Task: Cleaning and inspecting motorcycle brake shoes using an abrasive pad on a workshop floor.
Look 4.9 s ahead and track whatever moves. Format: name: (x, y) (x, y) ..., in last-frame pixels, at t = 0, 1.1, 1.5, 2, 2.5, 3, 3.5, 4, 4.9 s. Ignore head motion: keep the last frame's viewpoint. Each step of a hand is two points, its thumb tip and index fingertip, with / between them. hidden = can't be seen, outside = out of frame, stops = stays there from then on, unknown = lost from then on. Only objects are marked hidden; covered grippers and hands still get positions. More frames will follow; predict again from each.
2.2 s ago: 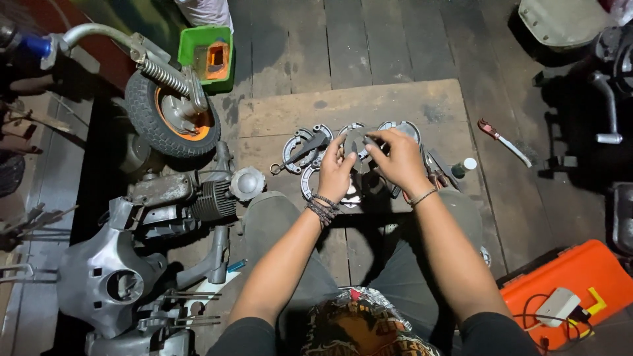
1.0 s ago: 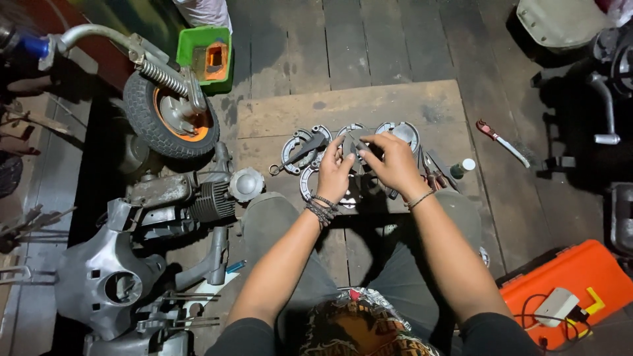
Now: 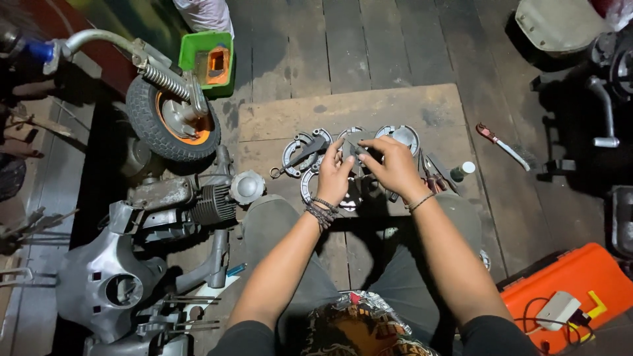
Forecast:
dark abrasive pad: (362, 150) (361, 148) (366, 150) (363, 151) (365, 152) (372, 147) (379, 136) (379, 138) (372, 144)
right hand: (363, 158)/(361, 144) (363, 158)/(359, 143) (365, 159)/(362, 145) (364, 162)/(361, 147) (366, 161)/(364, 147) (371, 157)/(368, 142) (378, 143)/(381, 131) (376, 144)/(378, 131) (369, 154)/(369, 140)

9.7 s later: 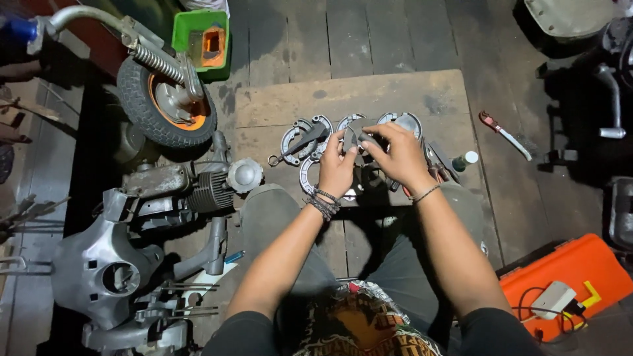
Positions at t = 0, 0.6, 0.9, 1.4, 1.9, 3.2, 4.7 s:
curved grey brake shoe: (348, 137) (349, 135) (350, 134) (354, 125) (353, 133) (352, 132) (364, 124)
dark abrasive pad: (367, 136) (368, 133) (370, 133) (385, 124) (378, 129) (372, 131) (386, 129)
left hand: (354, 150)/(347, 132) (352, 150)/(349, 130) (352, 149)/(349, 130) (352, 148)/(346, 128) (347, 145)/(353, 141) (350, 143)/(350, 135) (360, 137)/(361, 126)
right hand: (367, 147)/(364, 132) (368, 142)/(367, 127) (368, 143)/(368, 128) (382, 129)/(386, 120) (375, 135)/(378, 121) (372, 138)/(372, 126) (383, 135)/(383, 121)

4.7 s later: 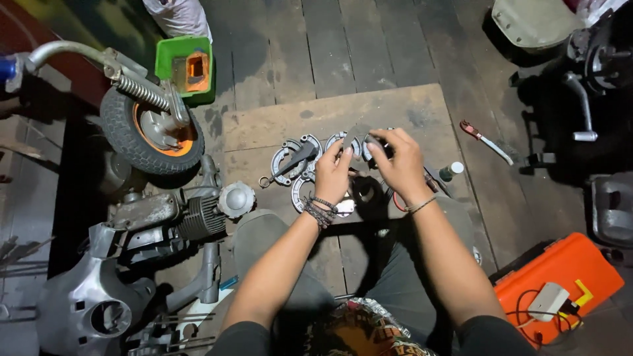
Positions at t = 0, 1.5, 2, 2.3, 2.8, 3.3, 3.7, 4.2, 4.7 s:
dark abrasive pad: (373, 140) (372, 140) (361, 147) (366, 144) (361, 145) (368, 141) (366, 144) (361, 145) (375, 137)
right hand: (370, 147)/(370, 133) (369, 146)/(369, 132) (360, 155)/(358, 140) (364, 152)/(363, 137) (361, 153)/(360, 138) (365, 148)/(366, 133) (363, 153)/(363, 137) (359, 154)/(358, 136) (372, 145)/(373, 129)

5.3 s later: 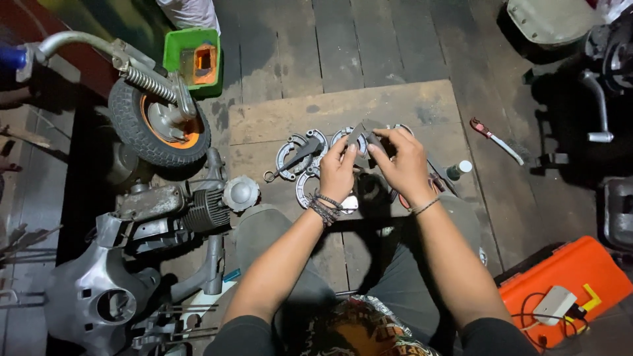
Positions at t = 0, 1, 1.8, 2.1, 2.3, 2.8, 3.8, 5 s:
right hand: (372, 146)/(375, 131) (366, 150)/(369, 133) (366, 151)/(368, 135) (368, 150)/(369, 133) (370, 147)/(371, 132) (366, 156)/(364, 138) (379, 136)/(375, 129) (366, 149)/(366, 133)

